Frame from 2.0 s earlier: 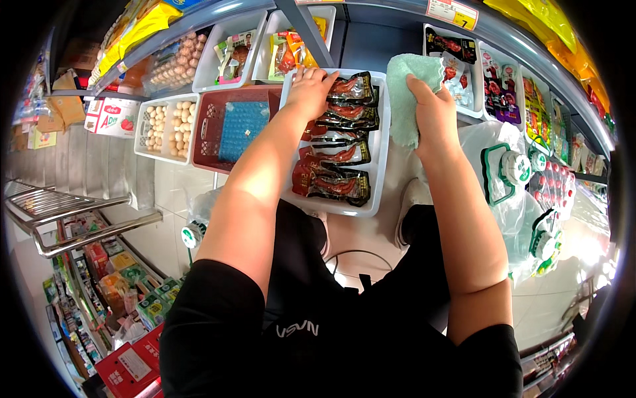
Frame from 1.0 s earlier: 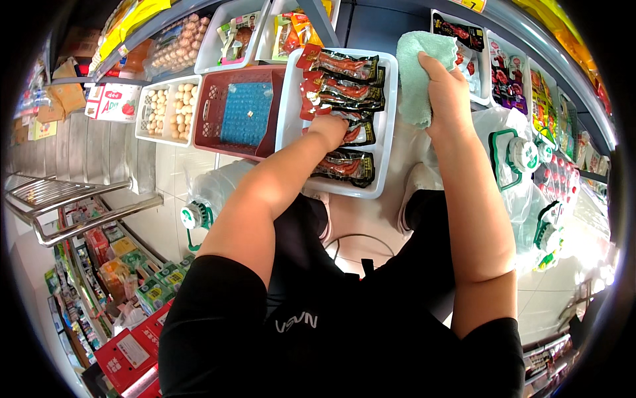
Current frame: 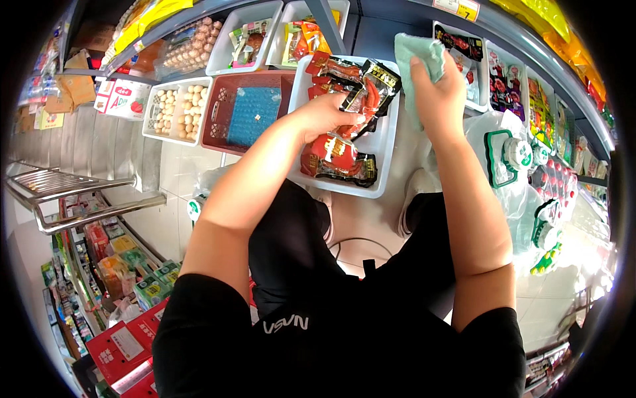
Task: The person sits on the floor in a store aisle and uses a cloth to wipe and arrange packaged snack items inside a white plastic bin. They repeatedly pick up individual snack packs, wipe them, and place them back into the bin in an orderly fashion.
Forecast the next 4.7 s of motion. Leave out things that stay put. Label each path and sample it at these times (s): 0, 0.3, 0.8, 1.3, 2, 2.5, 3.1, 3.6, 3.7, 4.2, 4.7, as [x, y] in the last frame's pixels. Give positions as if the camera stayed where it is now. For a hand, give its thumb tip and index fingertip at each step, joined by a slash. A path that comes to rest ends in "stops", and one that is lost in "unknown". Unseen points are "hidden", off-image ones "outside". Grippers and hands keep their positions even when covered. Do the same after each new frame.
light green cloth: [414, 65] [366, 78] [355, 81] [395, 77] [336, 120] [396, 64] [411, 67] [412, 78] [412, 81] [402, 85] [395, 79]
red and black snack pack: [356, 114] [350, 129] [337, 108] [309, 85] [290, 75] [289, 84] [348, 121] [355, 130] [355, 132] [344, 128] [344, 128]
red and black snack pack: [356, 170] [356, 170] [356, 170] [356, 170] [356, 170] [356, 170] [356, 170] [356, 170] [356, 170] [350, 169] [360, 147]
left hand: [363, 118]/[367, 113] [344, 102]/[355, 99] [340, 95]/[357, 96] [334, 87]/[346, 86] [287, 76]/[358, 68] [350, 113]/[359, 80] [348, 134]/[359, 110] [339, 135]/[362, 124] [343, 131]/[360, 124] [336, 174]/[344, 154] [352, 166]/[354, 152]
right hand: [414, 62]/[413, 48] [390, 107]/[358, 85] [376, 105]/[347, 91] [393, 66]/[387, 59] [361, 142]/[329, 129] [412, 85]/[389, 55] [417, 57]/[411, 37] [411, 52]/[405, 42] [409, 54]/[404, 43] [397, 52]/[393, 48] [387, 53]/[385, 51]

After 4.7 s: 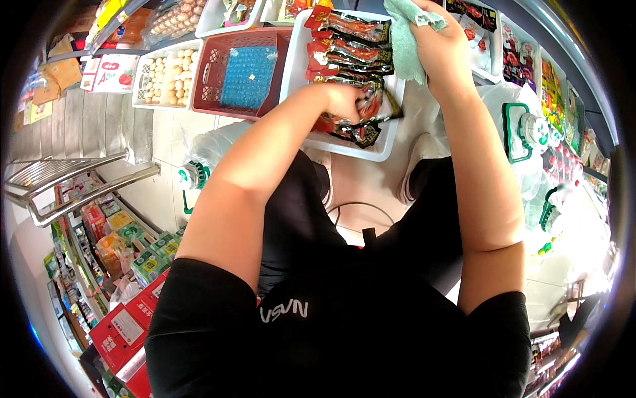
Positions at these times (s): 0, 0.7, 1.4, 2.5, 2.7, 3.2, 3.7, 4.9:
light green cloth: [407, 32] [347, 56] [397, 14] [348, 57] [342, 64] [413, 27] [420, 26] [417, 31]
red and black snack pack: [366, 104] [346, 64] [353, 70] [340, 52] [351, 57] [310, 39] [348, 83] [351, 96]
left hand: [353, 126]/[356, 111] [314, 46]/[343, 37] [359, 68]/[363, 45] [294, 34]/[336, 30] [308, 35]/[350, 36] [316, 42]/[314, 17] [334, 95]/[361, 88] [325, 118]/[328, 110]
right hand: [399, 3]/[396, 1] [369, 80]/[342, 63] [412, 30]/[386, 2] [368, 87]/[336, 58] [368, 90]/[333, 72] [413, 28]/[400, 10] [419, 5]/outside [415, 12]/[405, 1]

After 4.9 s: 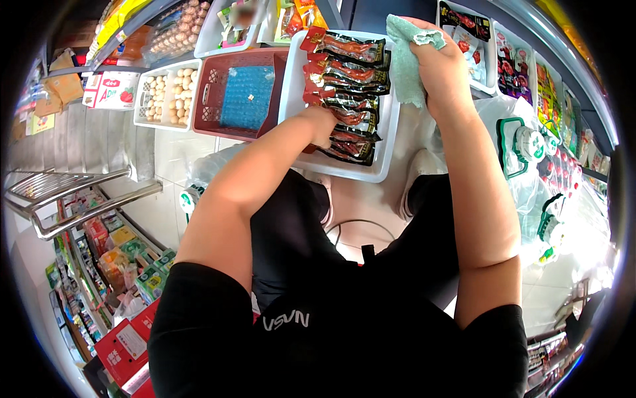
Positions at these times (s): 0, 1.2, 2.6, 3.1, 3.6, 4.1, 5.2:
light green cloth: [408, 54] [389, 34] [380, 54] [361, 85] [385, 53] [422, 75] [438, 43]
red and black snack pack: [344, 145] [362, 83] [294, 60] [288, 49] [352, 69] [374, 81] [362, 64]
left hand: [323, 140]/[326, 131] [364, 110]/[366, 98] [301, 65]/[315, 54] [308, 67]/[315, 54] [348, 92]/[359, 76] [350, 95]/[370, 87] [355, 92]/[362, 67]
right hand: [406, 35]/[396, 22] [408, 60]/[376, 34] [400, 86]/[366, 62] [384, 101]/[362, 94] [393, 77]/[378, 68] [421, 48]/[401, 42] [417, 49]/[419, 31]

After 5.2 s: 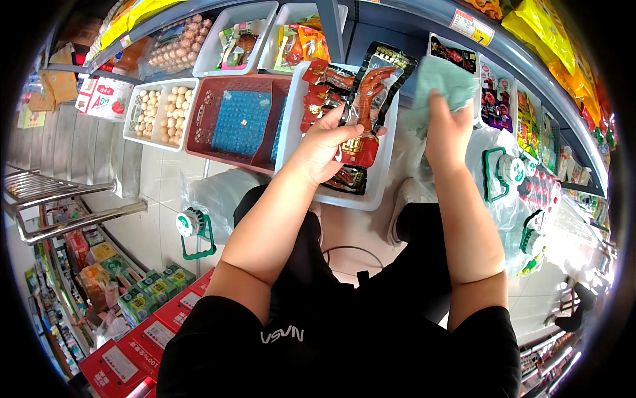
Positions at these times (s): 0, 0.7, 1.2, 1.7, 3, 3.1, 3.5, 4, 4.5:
light green cloth: [440, 88] [419, 74] [423, 81] [415, 79] [416, 86] [415, 87] [343, 115] [357, 129] [384, 99]
red and black snack pack: [371, 102] [343, 103] [339, 148] [342, 140] hidden hidden hidden hidden hidden
red and black snack pack: [345, 178] [345, 178] [345, 178] [345, 178] [358, 155] [366, 150] [359, 153] [289, 102] [340, 102]
left hand: [364, 128]/[369, 105] [335, 124]/[340, 98] [320, 147]/[325, 134] [320, 131]/[321, 120] [360, 148]/[369, 140] [362, 130]/[374, 123] [323, 104]/[353, 98] [254, 82]/[275, 63] [300, 89]/[350, 77]
right hand: [421, 92]/[424, 76] [431, 94]/[412, 66] [434, 94]/[418, 65] [430, 95]/[409, 65] [424, 100]/[408, 70] [423, 102]/[406, 71] [374, 143]/[336, 118] [394, 149]/[360, 133] [363, 107]/[366, 85]

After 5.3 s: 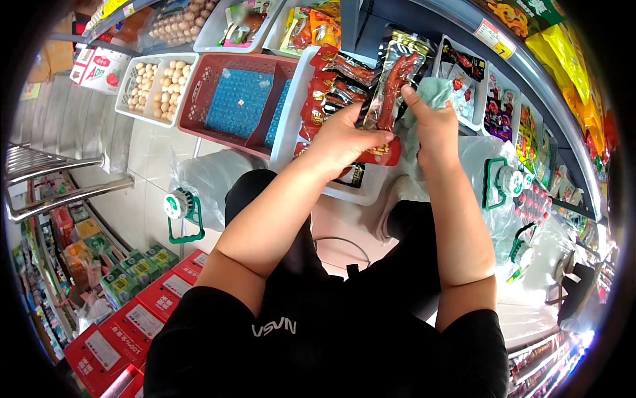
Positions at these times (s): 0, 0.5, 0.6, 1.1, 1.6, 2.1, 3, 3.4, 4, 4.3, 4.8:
light green cloth: [429, 101] [393, 94] [420, 80] [350, 132] [416, 105] [434, 100] [424, 100] [424, 101] [423, 102] [421, 101] [413, 101]
red and black snack pack: [392, 95] [381, 112] [384, 114] [354, 92] [343, 82] [340, 136] [341, 130] stops
red and black snack pack: [348, 174] [348, 174] [348, 174] [348, 174] [348, 174] [348, 174] [348, 174] [348, 174] [350, 175] [353, 182] [498, 227]
left hand: [390, 136]/[388, 112] [373, 135]/[380, 104] [377, 136]/[384, 104] [323, 73]/[354, 73] [338, 97]/[336, 73] [322, 130]/[327, 125] [312, 142]/[307, 136] [325, 160]/[331, 155] [325, 159]/[326, 156] [326, 164]/[330, 159] [367, 121]/[373, 118]
right hand: [411, 87]/[416, 84] [408, 114]/[385, 94] [429, 105]/[408, 80] [378, 155]/[340, 130] [422, 108]/[409, 91] [445, 92]/[438, 76] [434, 88]/[423, 76] [435, 91]/[422, 77] [433, 90]/[422, 78] [430, 87]/[420, 77] [425, 119]/[404, 84]

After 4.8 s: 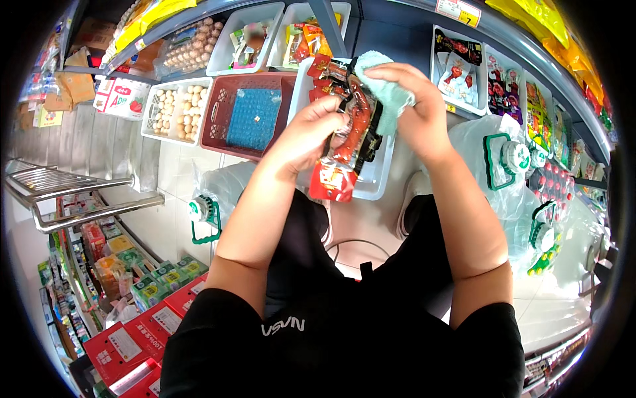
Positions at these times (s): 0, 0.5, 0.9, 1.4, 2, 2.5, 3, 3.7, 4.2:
light green cloth: [384, 88] [323, 137] [353, 94] [400, 76] [357, 118] [338, 110] [339, 116] [405, 89] [413, 85]
red and black snack pack: [346, 134] [296, 92] [304, 95] [316, 99] [305, 93] [299, 104] [297, 101] [341, 153] [350, 164]
left hand: [349, 115]/[354, 112] [306, 89]/[330, 81] [330, 91]/[340, 70] [349, 122]/[354, 79] [326, 85]/[327, 70] [304, 79]/[361, 71] [308, 78]/[339, 74] [337, 165]/[354, 145] [345, 170]/[357, 166]
right hand: [401, 103]/[370, 74] [357, 155]/[314, 135] [375, 109]/[339, 89] [404, 80]/[391, 55] [362, 115]/[343, 80] [357, 136]/[317, 114] [366, 143]/[318, 121] [421, 82]/[402, 59] [429, 76]/[414, 53]

